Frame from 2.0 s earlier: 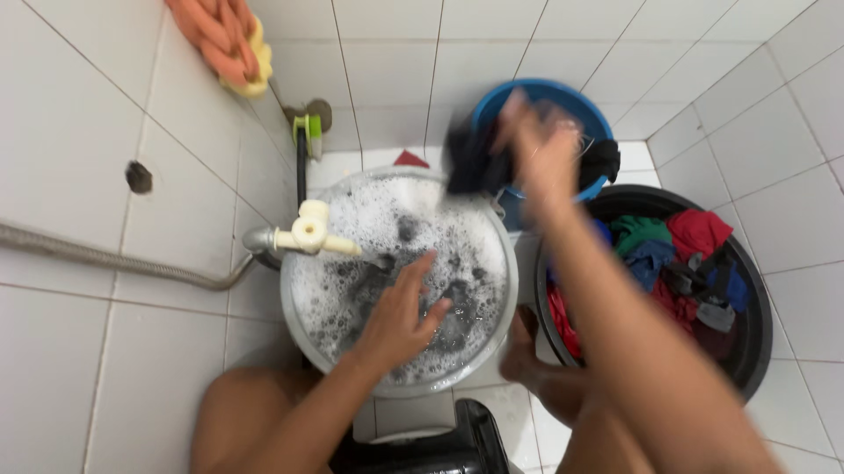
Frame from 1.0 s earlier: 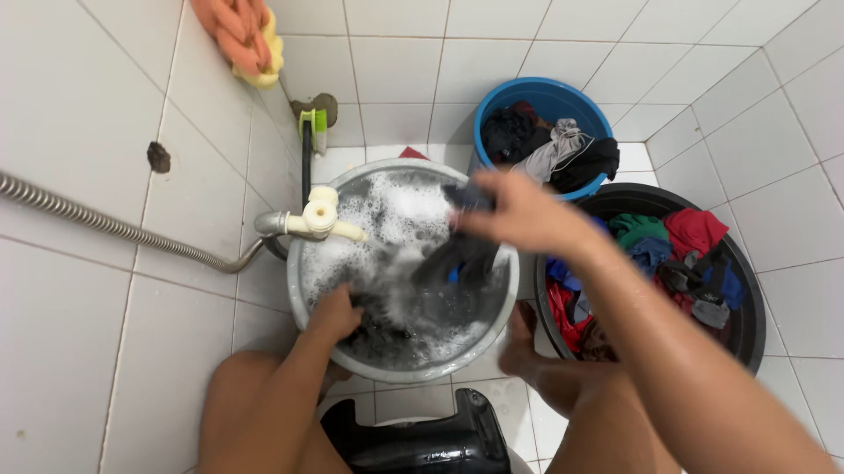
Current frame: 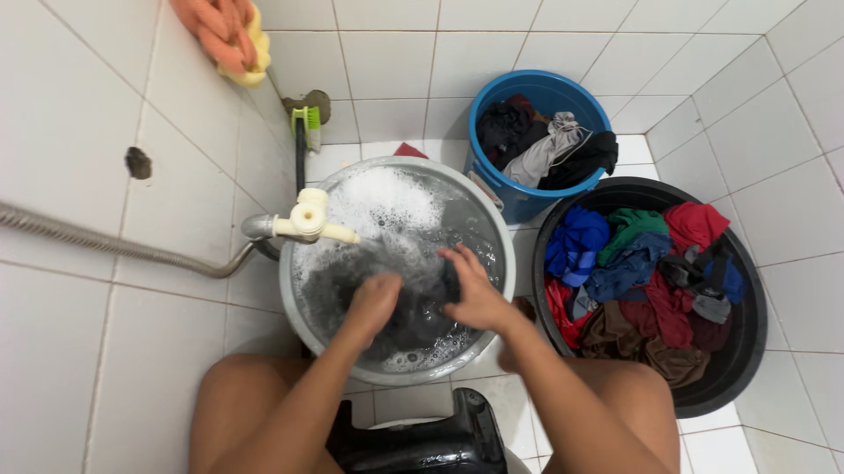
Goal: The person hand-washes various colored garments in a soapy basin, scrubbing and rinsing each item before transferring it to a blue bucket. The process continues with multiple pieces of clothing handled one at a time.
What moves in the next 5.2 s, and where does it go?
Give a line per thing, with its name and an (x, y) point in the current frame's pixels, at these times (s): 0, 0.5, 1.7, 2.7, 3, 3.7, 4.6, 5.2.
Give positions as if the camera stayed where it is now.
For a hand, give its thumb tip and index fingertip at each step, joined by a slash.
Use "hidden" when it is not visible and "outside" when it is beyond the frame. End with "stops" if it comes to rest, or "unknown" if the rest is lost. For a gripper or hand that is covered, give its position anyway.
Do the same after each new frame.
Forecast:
dark gray garment with blue and red trim: (419, 300) (400, 184) (412, 231) (430, 251) (417, 273) (418, 270) (534, 138) (534, 138)
left hand: (395, 281)/(398, 293) (373, 89)/(361, 107) (332, 275)/(314, 245) (390, 303)/(394, 280) (383, 244)/(392, 246) (460, 323)/(466, 320) (393, 271)/(398, 256) (388, 291)/(387, 278)
right hand: (441, 311)/(442, 251) (475, 252)/(473, 232) (465, 201)/(451, 192) (460, 236)/(448, 202) (440, 255)/(436, 239) (402, 267)/(396, 253) (423, 264)/(421, 246) (441, 284)/(439, 272)

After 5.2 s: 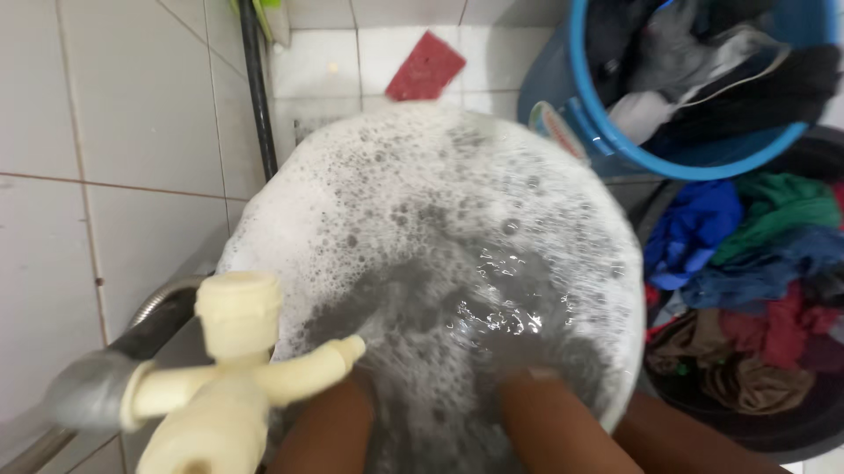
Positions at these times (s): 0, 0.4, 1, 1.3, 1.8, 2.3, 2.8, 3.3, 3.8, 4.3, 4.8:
black garment with yellow patterned panel: hidden (453, 335) (446, 339) (422, 323) outside (488, 323) outside (493, 380) (494, 366) (552, 407) outside
left hand: (393, 305)/(392, 283) (417, 345)/(409, 298) (363, 339)/(354, 314) (376, 374)/(379, 353) unknown
right hand: (468, 300)/(466, 279) (508, 380)/(495, 340) (556, 347)/(537, 291) (484, 359)/(484, 336) unknown

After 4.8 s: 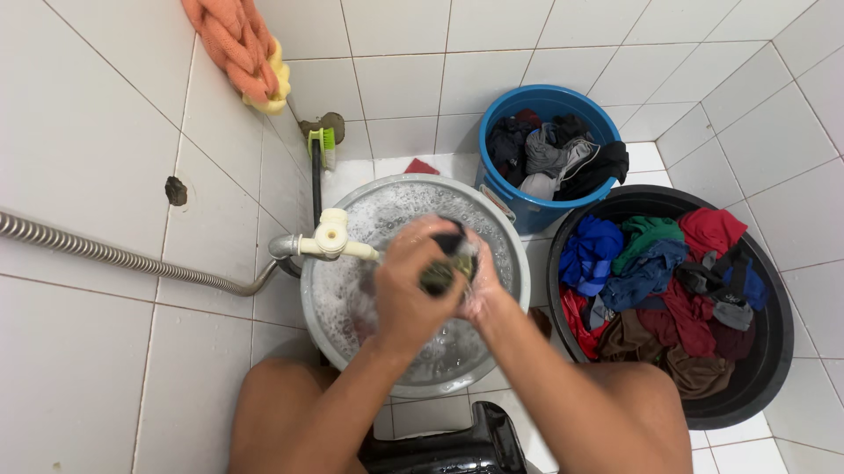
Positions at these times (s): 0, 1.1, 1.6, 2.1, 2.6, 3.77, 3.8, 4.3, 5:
black garment with yellow patterned panel: (446, 263) (542, 147) stops
rust-red garment: hidden hidden (437, 320) (443, 286) (440, 316) (438, 248) (441, 245) (433, 273) (440, 322)
left hand: (453, 266)/(444, 263) (392, 320)/(378, 300) (440, 327)/(440, 319) (395, 304)/(411, 270) (422, 303)/(418, 286) (401, 234)/(418, 222) (405, 236)/(422, 224) (378, 252)/(426, 250) (474, 337)/(487, 324)
right hand: (458, 224)/(425, 237) (515, 200)/(519, 186) (432, 345)/(418, 311) (506, 230)/(491, 207) (470, 323)/(465, 288) (521, 256)/(478, 234) (520, 255)/(474, 233) (451, 247)/(447, 222) (403, 275)/(405, 272)

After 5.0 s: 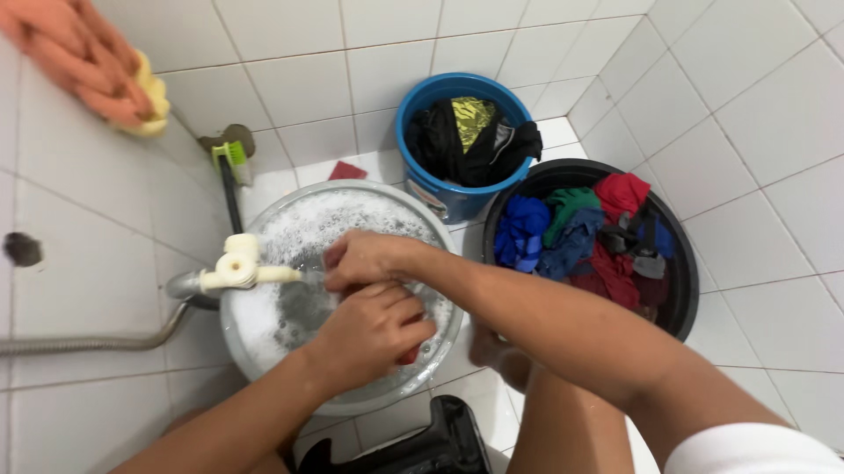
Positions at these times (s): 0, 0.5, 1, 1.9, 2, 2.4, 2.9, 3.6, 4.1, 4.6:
rust-red garment: (393, 323) (470, 80) (446, 105) stops
bunch of blue and green clothes: (546, 232) (546, 232) (552, 233) (380, 266) (366, 270) (317, 273) (294, 259) stops
bunch of navy, maroon, red and brown clothes: (607, 276) (607, 276) (607, 276) (607, 276) (607, 276) (607, 276) (583, 250) (573, 256) (621, 199) (512, 142)
left hand: (413, 339)/(424, 324) (370, 343)/(398, 321) unknown
right hand: (339, 284)/(343, 281) (572, 126)/(602, 117) (520, 254)/(542, 234) (417, 301)/(411, 245) (402, 292)/(402, 242) (387, 297)/(384, 282) (550, 278)/(587, 247) (582, 278)/(591, 259) (660, 207)/(676, 186) (661, 133)/(688, 55)

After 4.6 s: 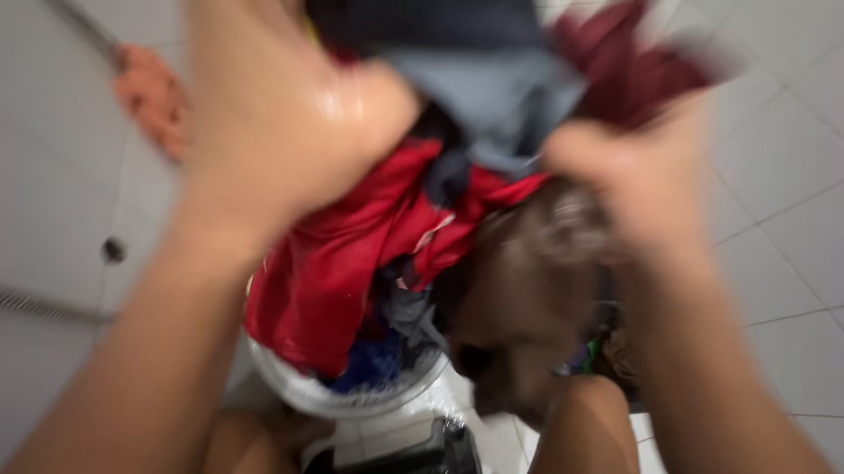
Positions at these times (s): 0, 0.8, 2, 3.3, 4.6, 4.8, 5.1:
bunch of blue and green clothes: (369, 358) (369, 358) (353, 302) (354, 262) stops
bunch of navy, maroon, red and brown clothes: (455, 184) (395, 293) (472, 298) (385, 390) hidden hidden hidden
bunch of gray, blue and brown clothes: hidden (588, 322) (588, 322) (588, 322) (588, 322) (570, 308) (573, 311)
left hand: (362, 107)/(360, 27) (370, 349)/(355, 301) (371, 329)/(364, 318) (371, 360)/(370, 346) (566, 320)/(560, 280) (544, 306)/(550, 285) (554, 302)/(554, 288)
right hand: (569, 176)/(576, 119) (388, 307)/(399, 268) (390, 315)/(390, 302) (392, 351)/(397, 321) (572, 349)/(593, 310) (581, 340)/(591, 316) (590, 325)/(597, 322)

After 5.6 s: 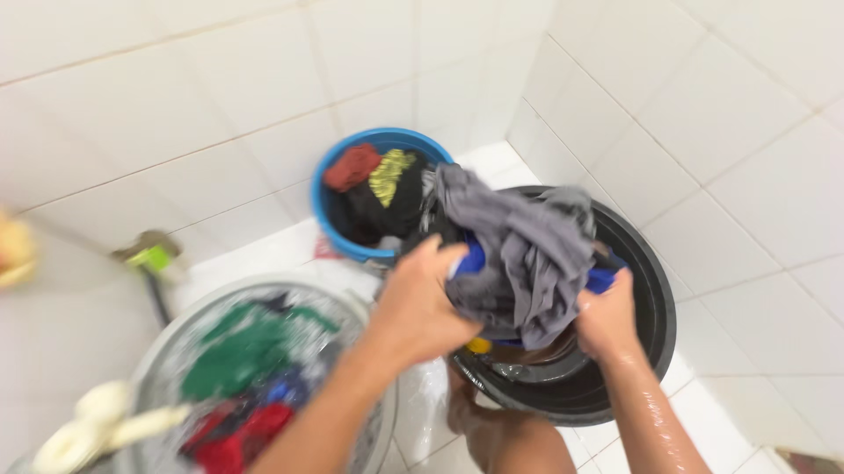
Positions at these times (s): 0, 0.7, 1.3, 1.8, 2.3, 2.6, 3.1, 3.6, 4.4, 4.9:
bunch of navy, maroon, red and brown clothes: (240, 432) (240, 432) (240, 432) (240, 432) (240, 432) (240, 432) outside (274, 462) (294, 419) (303, 399)
bunch of gray, blue and brown clothes: (517, 263) (284, 404) (312, 388) (338, 380) (315, 393) (292, 406) (203, 454) (329, 396) hidden hidden
left hand: (482, 322)/(480, 263) outside/(210, 410) (317, 447)/(278, 365) (339, 379)/(323, 338) (343, 363)/(334, 343) (331, 379)/(327, 369) outside/(281, 451) outside/(250, 411) (343, 395)/(325, 356) (336, 434)/(318, 389)
right hand: (564, 276)/(586, 253) (336, 393)/(364, 348) (318, 432)/(328, 345) (351, 395)/(365, 340) (353, 377)/(360, 345) (357, 372)/(363, 349) (203, 454)/(185, 436) (341, 440)/(321, 366) (370, 384)/(362, 350) (341, 381)/(334, 367)

